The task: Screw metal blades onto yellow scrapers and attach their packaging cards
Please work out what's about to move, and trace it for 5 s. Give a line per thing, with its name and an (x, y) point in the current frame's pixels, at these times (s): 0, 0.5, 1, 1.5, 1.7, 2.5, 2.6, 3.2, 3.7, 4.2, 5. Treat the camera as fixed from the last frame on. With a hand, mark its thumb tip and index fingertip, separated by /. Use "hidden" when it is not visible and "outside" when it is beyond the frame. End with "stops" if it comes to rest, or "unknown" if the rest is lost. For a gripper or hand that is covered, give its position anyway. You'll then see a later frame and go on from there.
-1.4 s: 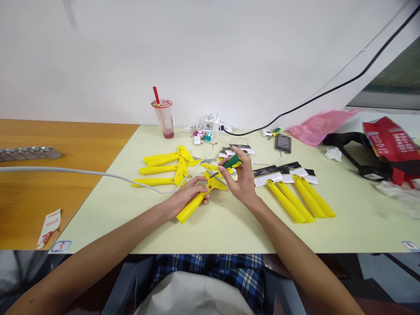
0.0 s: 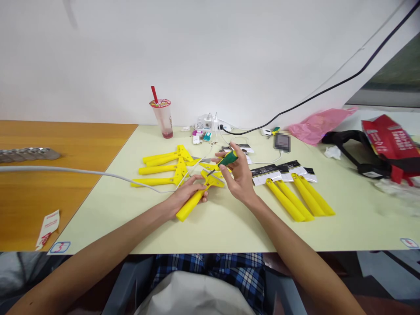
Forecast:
green and yellow screwdriver: (225, 160) (227, 161) (224, 162) (225, 161) (232, 145) (293, 65) (286, 67) (258, 131) (250, 140) (247, 140) (252, 122)
yellow scraper: (197, 197) (196, 198) (196, 198) (195, 198) (197, 190) (230, 118) (228, 120) (205, 97) (216, 103) (213, 100) (206, 98)
black and white packaging card: hidden hidden hidden hidden hidden (239, 145) (239, 145) (239, 145) (239, 145) (233, 148) (225, 131)
left hand: (209, 187)/(205, 179) (210, 187)/(207, 181) (210, 187)/(206, 180) (211, 188)/(206, 178) (214, 175)/(207, 164) (250, 107)/(239, 98) (245, 109)/(235, 101) (216, 86)/(210, 78) (227, 106)/(238, 96) (224, 105)/(232, 95) (209, 81)/(201, 77)
right hand: (221, 168)/(229, 144) (220, 168)/(228, 145) (217, 169)/(224, 148) (217, 168)/(228, 146) (224, 152)/(238, 128) (297, 61)/(315, 47) (282, 69)/(300, 53) (247, 136)/(255, 138) (242, 148)/(249, 146) (238, 152)/(247, 145) (238, 130)/(247, 131)

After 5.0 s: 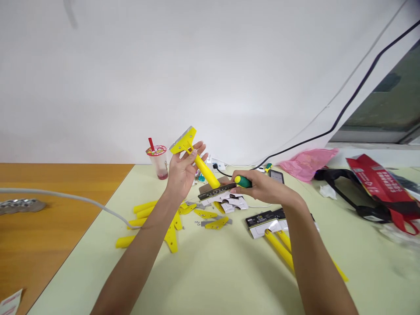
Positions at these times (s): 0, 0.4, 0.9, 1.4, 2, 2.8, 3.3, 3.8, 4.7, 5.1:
green and yellow screwdriver: (243, 181) (251, 171) (247, 169) (250, 171) (293, 195) stops
yellow scraper: (198, 161) (206, 164) (223, 187) (231, 201) (218, 195) (208, 198) (197, 208) (198, 219) (253, 250) (281, 263)
black and white packaging card: (217, 192) (223, 185) (217, 175) (221, 183) (218, 161) (201, 141) (211, 157) (209, 174) (252, 217) (259, 227)
left hand: (201, 150)/(193, 142) (207, 154)/(206, 146) (222, 169)/(222, 167) (227, 176)/(225, 185) (219, 165)/(215, 156) (193, 143)/(197, 143) (218, 171)/(216, 155) (227, 179)/(228, 164) (242, 201)/(237, 206) (249, 224)/(246, 217)
right hand: (231, 190)/(239, 189) (232, 176)/(247, 177) (229, 169)/(241, 173) (231, 174)/(238, 173) (280, 195)/(281, 188) (280, 194)/(279, 189) (279, 194)/(281, 186) (279, 194)/(280, 186) (279, 194)/(284, 185) (279, 194)/(284, 186)

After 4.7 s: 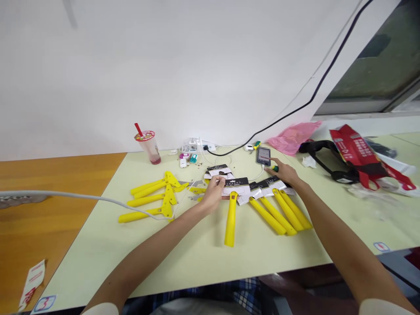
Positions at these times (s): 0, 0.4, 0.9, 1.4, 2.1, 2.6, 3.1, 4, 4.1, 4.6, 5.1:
green and yellow screwdriver: (274, 168) (275, 168) (318, 180) (218, 204) (213, 177) (218, 184) (214, 194) (212, 194) (213, 194) (212, 188) (200, 202)
yellow scraper: (232, 210) (256, 218) (242, 212) stops
black and white packaging card: (236, 186) (242, 195) (234, 192) stops
yellow scraper: (148, 213) (148, 213) (148, 213) (154, 210) (195, 228) (200, 234) (201, 237) (199, 235) stops
yellow clamp plate: (207, 197) (207, 197) (207, 197) (207, 197) (207, 197) (207, 197) (207, 197) (203, 194) (202, 194) (192, 199) (186, 206)
left hand: (228, 175)/(224, 180) (235, 194)/(233, 189) (177, 203)/(183, 199) (165, 209)/(170, 202) (195, 207)/(195, 203) (198, 213)/(194, 205) (196, 215)/(195, 209) (194, 211)/(196, 202) (193, 210)/(195, 202) (192, 206)/(192, 202) (185, 196)/(187, 200)
right hand: (264, 167)/(270, 160) (265, 168)/(270, 160) (299, 167)/(303, 176) (209, 198)/(207, 200) (215, 176)/(218, 178) (204, 187)/(216, 189) (208, 201)/(209, 195) (204, 198)/(205, 194) (203, 197)/(207, 194) (195, 194)/(211, 194) (187, 212)/(192, 208)

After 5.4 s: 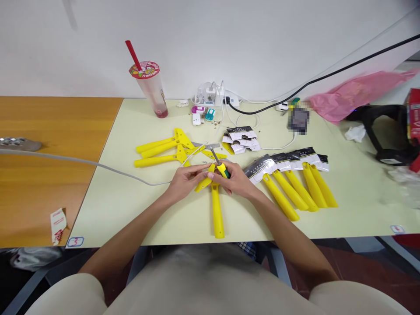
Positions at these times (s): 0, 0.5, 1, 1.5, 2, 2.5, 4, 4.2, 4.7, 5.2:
green and yellow screwdriver: (222, 168) (249, 156) (238, 159) (229, 162) (231, 162) (230, 164) (225, 167) (225, 167) (230, 162) (242, 153)
yellow scraper: (217, 205) (217, 205) (217, 204) (217, 203) (220, 197) (199, 191) (193, 194) (193, 194) (196, 190) (186, 177)
yellow clamp plate: (205, 179) (225, 154) (216, 157) (209, 165) (208, 163) (209, 165) (209, 170) (209, 170) (211, 165) (196, 153)
left hand: (210, 172)/(212, 169) (208, 172)/(211, 167) (216, 191)/(215, 175) (208, 183)/(208, 175) (207, 177)/(202, 168) (203, 168)/(200, 162) (205, 167)/(203, 164) (206, 168)/(203, 164) (213, 176)/(209, 175) (195, 160)/(190, 166)
right hand: (206, 177)/(214, 175) (232, 151)/(240, 156) (225, 153)/(231, 162) (215, 165)/(224, 171) (218, 168)/(221, 170) (217, 174)/(222, 172) (212, 177)/(216, 173) (211, 177)/(216, 172) (213, 171)/(221, 165) (229, 149)/(232, 153)

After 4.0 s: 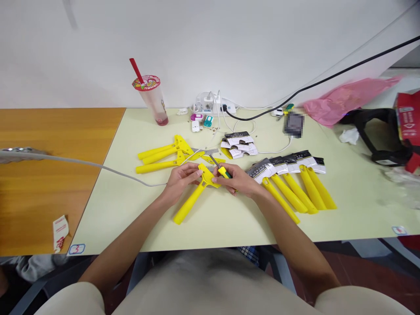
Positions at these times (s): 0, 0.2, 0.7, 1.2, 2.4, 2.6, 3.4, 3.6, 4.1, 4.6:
green and yellow screwdriver: (223, 171) (223, 171) (228, 167) (239, 157) (234, 163) (235, 163) (229, 165) stops
yellow scraper: (193, 198) (193, 198) (195, 194) (186, 181) (187, 186) (188, 190) (198, 205) stops
yellow clamp plate: (208, 175) (208, 175) (210, 170) (195, 159) (198, 164) (202, 167) (219, 193) stops
left hand: (204, 172)/(202, 169) (205, 173)/(203, 169) (211, 181)/(209, 179) (194, 165)/(189, 171) (196, 166)/(193, 177) (200, 169)/(197, 178) (217, 195)/(215, 202) stops
right hand: (212, 182)/(215, 177) (211, 181)/(215, 176) (212, 175)/(220, 170) (227, 154)/(230, 158) (224, 168)/(230, 168) (221, 165)/(232, 170) (213, 173)/(217, 172) stops

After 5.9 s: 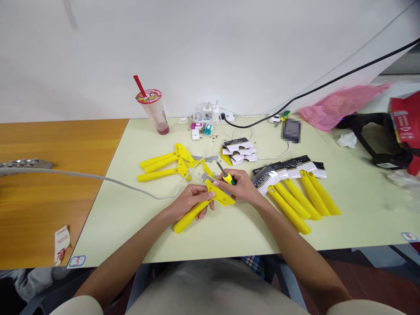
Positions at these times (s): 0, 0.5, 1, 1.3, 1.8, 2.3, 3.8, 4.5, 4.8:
green and yellow screwdriver: (227, 178) (226, 177) (224, 178) (224, 178) (224, 178) (224, 179) (293, 143) (283, 145) (284, 141)
yellow scraper: (198, 208) (196, 205) (196, 204) (196, 204) (195, 205) (196, 205) (217, 148) (195, 185) (195, 184)
yellow clamp plate: (220, 193) (212, 187) (211, 184) (211, 184) (211, 186) (210, 184) (220, 109) (202, 164) (202, 164)
metal blade: (215, 185) (215, 183) (214, 181) (213, 180) (214, 182) (213, 179) (222, 96) (204, 159) (205, 158)
left hand: (215, 193)/(212, 202) (212, 187)/(210, 196) (212, 186)/(211, 193) (211, 185)/(208, 193) (213, 186)/(210, 197) (210, 184)/(209, 194) (218, 109)/(219, 131) (201, 161)/(202, 170) (201, 162)/(202, 171)
right hand: (212, 183)/(219, 185) (213, 183)/(219, 186) (211, 185)/(217, 184) (211, 182)/(218, 184) (211, 183)/(218, 185) (210, 185)/(217, 186) (286, 145)/(288, 149) (277, 147)/(279, 148) (278, 142)/(281, 144)

